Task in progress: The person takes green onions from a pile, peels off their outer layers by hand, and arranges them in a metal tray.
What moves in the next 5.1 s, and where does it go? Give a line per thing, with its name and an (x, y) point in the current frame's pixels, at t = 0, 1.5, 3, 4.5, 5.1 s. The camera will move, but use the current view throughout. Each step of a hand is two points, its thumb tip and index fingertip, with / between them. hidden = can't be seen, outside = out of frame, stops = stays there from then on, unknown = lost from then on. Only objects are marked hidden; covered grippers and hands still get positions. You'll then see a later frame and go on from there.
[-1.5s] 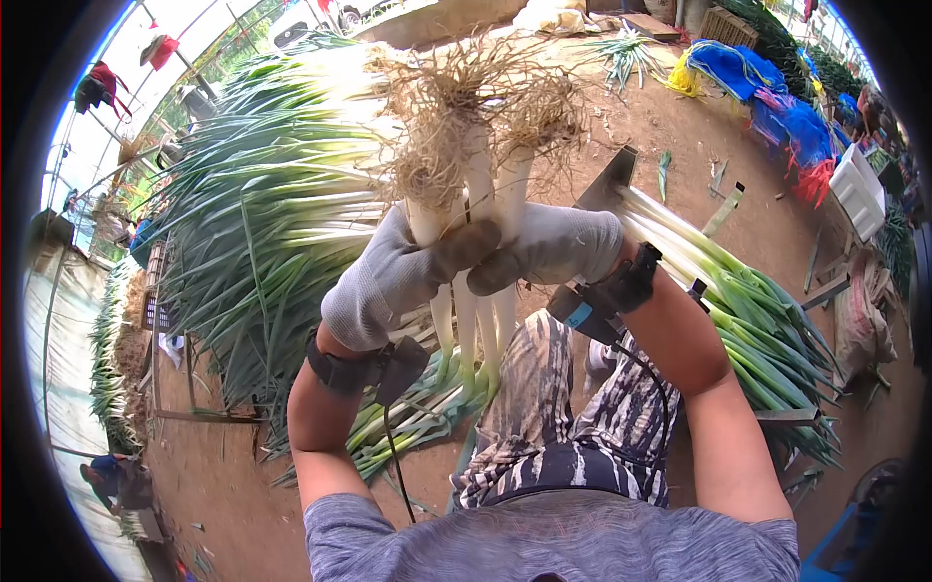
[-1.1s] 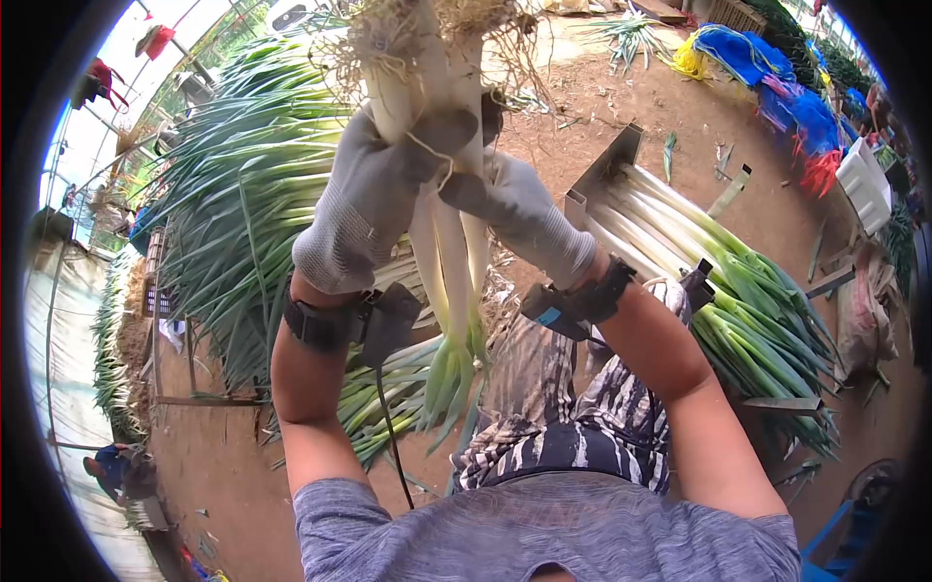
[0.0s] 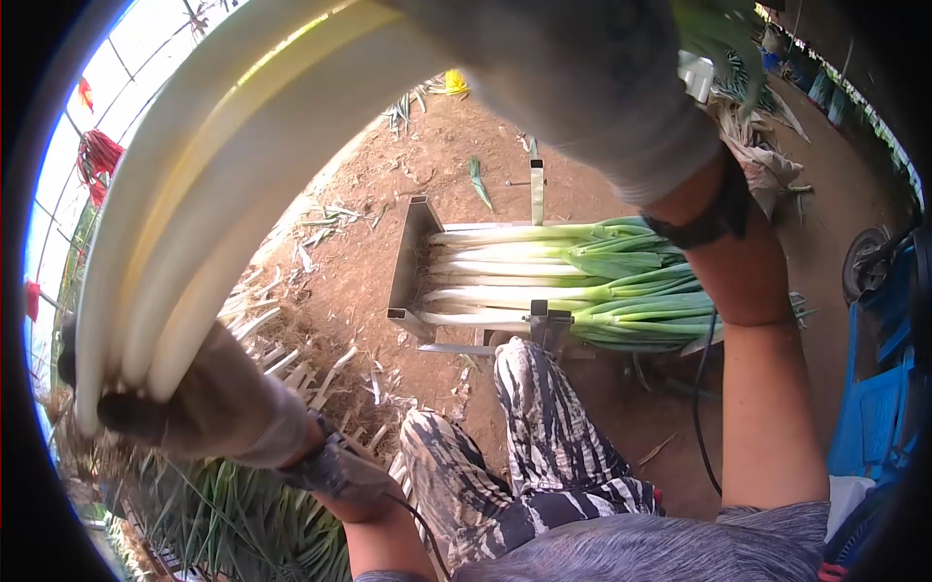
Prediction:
bunch of green onions: (299, 87) (512, 273) hidden hidden hidden
bunch of green onions: hidden (372, 487) (408, 535) (333, 524) (235, 541)
left hand: (109, 419)/(82, 360) (348, 393)/(355, 381) (398, 533)/(391, 525) (350, 514)/(358, 496) (189, 549)/(162, 501)
right hand: (463, 35)/outside (539, 261)/(533, 231) (529, 285)/(534, 283) (314, 501)/(319, 496) (321, 542)/(282, 479)

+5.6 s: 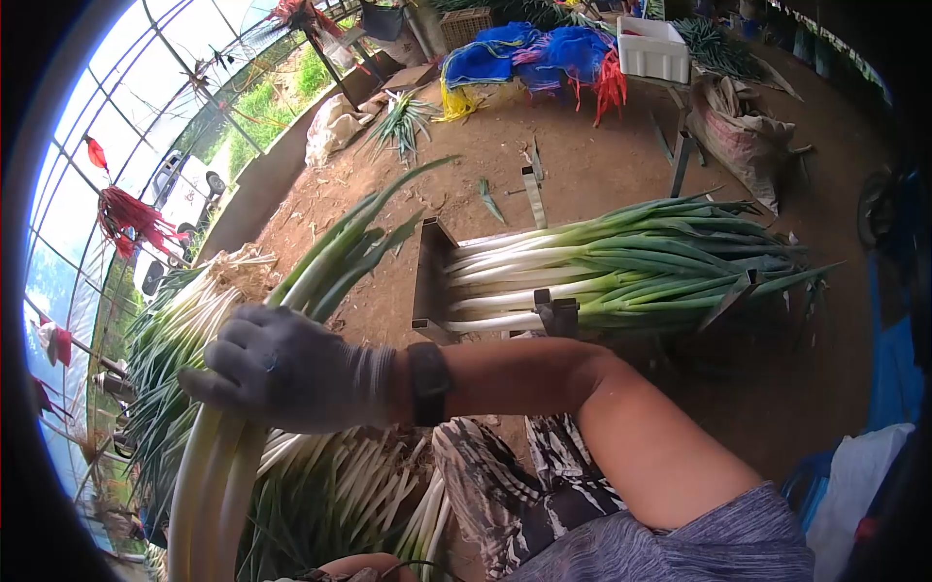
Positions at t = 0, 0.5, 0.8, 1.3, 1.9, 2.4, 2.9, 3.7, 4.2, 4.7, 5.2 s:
bunch of green onions: (248, 400) (554, 207) (564, 283) (547, 278) hidden hidden hidden hidden hidden hidden hidden
bunch of green onions: (416, 533) (416, 533) (416, 533) (416, 533) (416, 533) (416, 533) (426, 532) (409, 534) (360, 487) (368, 485) (304, 488)
right hand: (235, 396)/(188, 372) (596, 210)/(568, 179) (564, 293)/(547, 268) (556, 296)/(542, 268) (544, 262)/(545, 256) (527, 285)/(531, 279) (533, 289)/(534, 274) (517, 281)/(527, 281) (438, 389)/(425, 368) (414, 397)/(404, 392) (294, 387)/(280, 382)

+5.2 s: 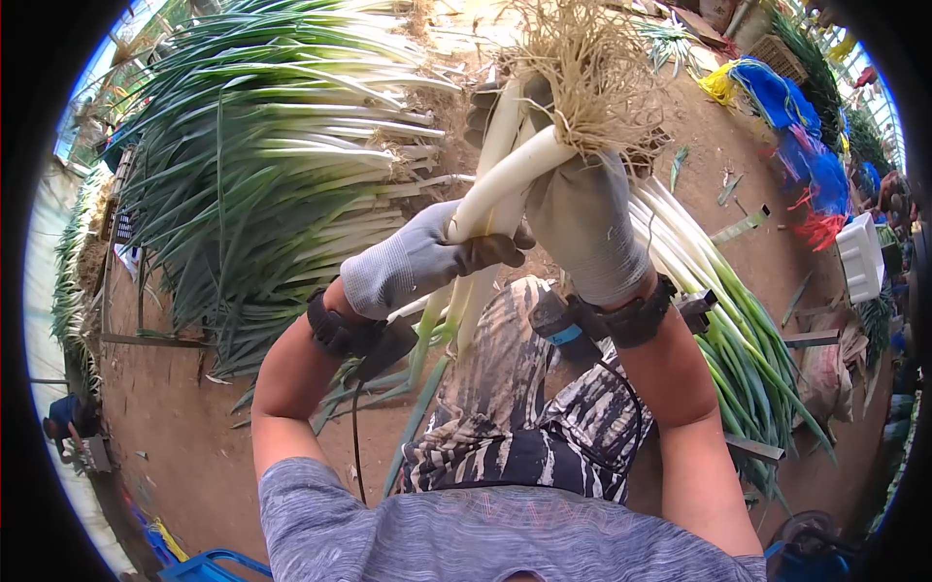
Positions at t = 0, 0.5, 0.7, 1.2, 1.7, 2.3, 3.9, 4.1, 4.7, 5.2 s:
bunch of green onions: (473, 262) (507, 66) (648, 33) (900, 301) (714, 310) (702, 295) (726, 309) hidden hidden hidden
pair of green onions: (350, 351) (350, 351) (350, 351) (350, 351) (350, 351) (350, 351) (350, 351) (350, 351) (350, 351) (367, 343)
right hand: (576, 125)/(533, 96) (377, 163)/(561, 41) (577, 27)/outside (873, 291)/(890, 273) (702, 346)/(717, 322) (700, 333)/(704, 317) (712, 319)/(715, 308) (704, 305)/(698, 304) (708, 287)/(706, 276) (699, 288)/(700, 278)

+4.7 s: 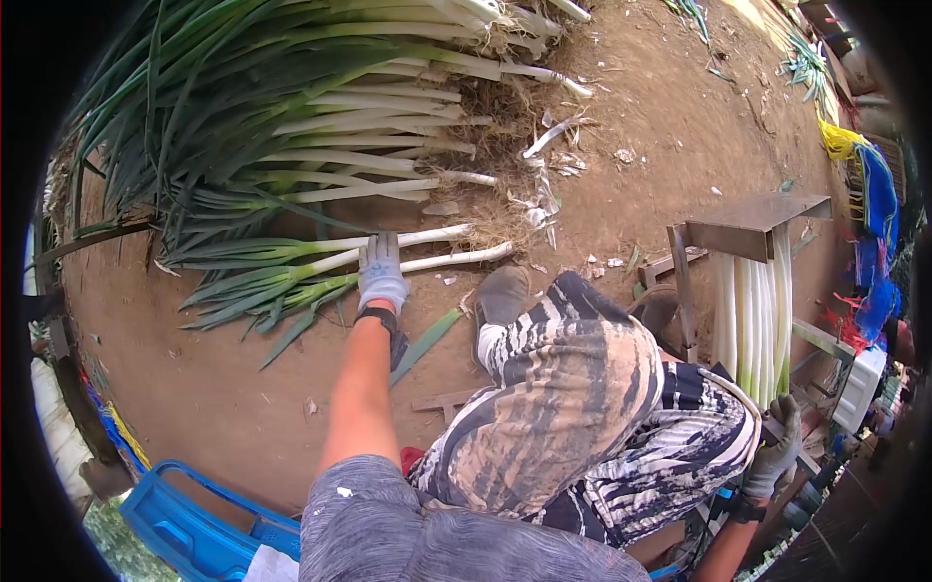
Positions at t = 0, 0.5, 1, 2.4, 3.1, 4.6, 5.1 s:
pair of green onions: (342, 262) (353, 265) (363, 285) hidden hidden (775, 398) (822, 434)
left hand: (404, 280)/(392, 236) (388, 261)/(389, 241) (395, 278)/(394, 265) unknown

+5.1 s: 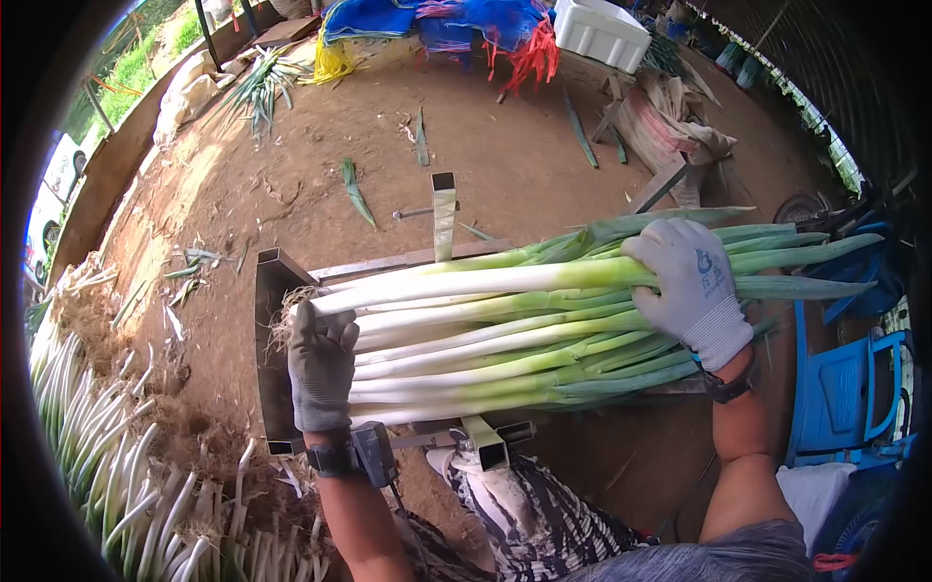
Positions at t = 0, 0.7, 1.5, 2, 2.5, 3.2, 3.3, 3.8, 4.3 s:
pair of green onions: (553, 279) (488, 265) (499, 261) (499, 261) (499, 261) (495, 268) (497, 264) (488, 270) (486, 247)
torn green onion leaf: hidden hidden hidden (522, 152) (254, 204) (585, 190) (585, 190) (585, 190) hidden
left hand: (299, 312)/(314, 297) (375, 297)/(351, 274) (374, 299)/(352, 276) (376, 301)/(357, 275) (374, 308)/(356, 281) (371, 303)/(343, 275) (368, 304)/(345, 274) (292, 318)/(287, 299) (297, 292)/(278, 264)
right hand: (638, 283)/(632, 254) (502, 266)/(492, 240) (558, 233)/(578, 226) (536, 209)/(541, 208) (357, 203)/(349, 191) (548, 281)/(529, 259) (552, 268)/(535, 250) (532, 324)/(535, 299) (581, 251)/(567, 218)

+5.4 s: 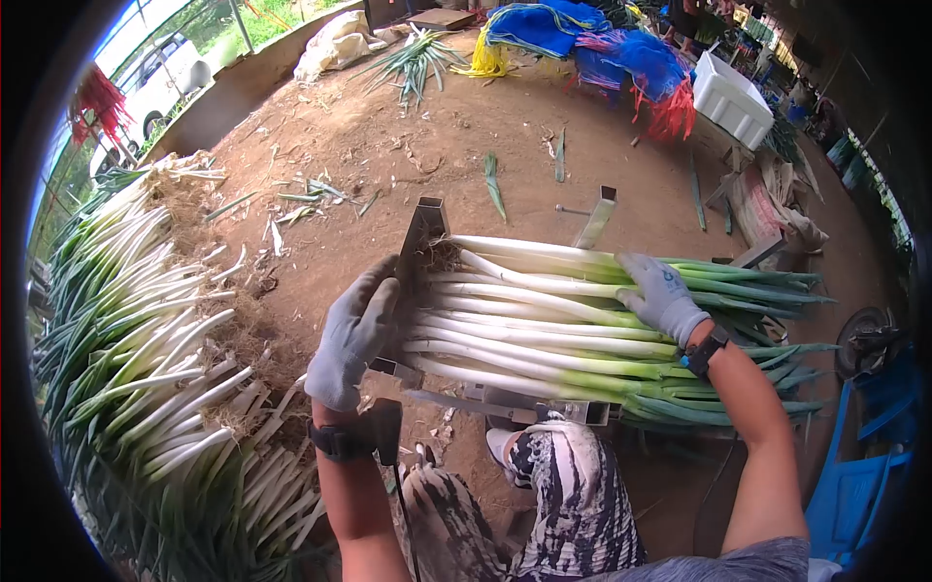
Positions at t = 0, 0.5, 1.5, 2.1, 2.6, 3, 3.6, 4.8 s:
bunch of green onions: hidden (293, 543) (304, 528) (313, 558) outside outside outside hidden
left hand: (391, 286)/(392, 265) outside (310, 505)/(306, 499) (341, 543)/(337, 536) (341, 581)/(340, 577) outside/(357, 581) outside unknown
right hand: (624, 294)/(623, 256) (575, 386)/(570, 371) (601, 385)/(586, 363) (605, 392)/(590, 366) (566, 381)/(574, 375) (563, 384)/(566, 375) (486, 521)/(456, 468) unknown

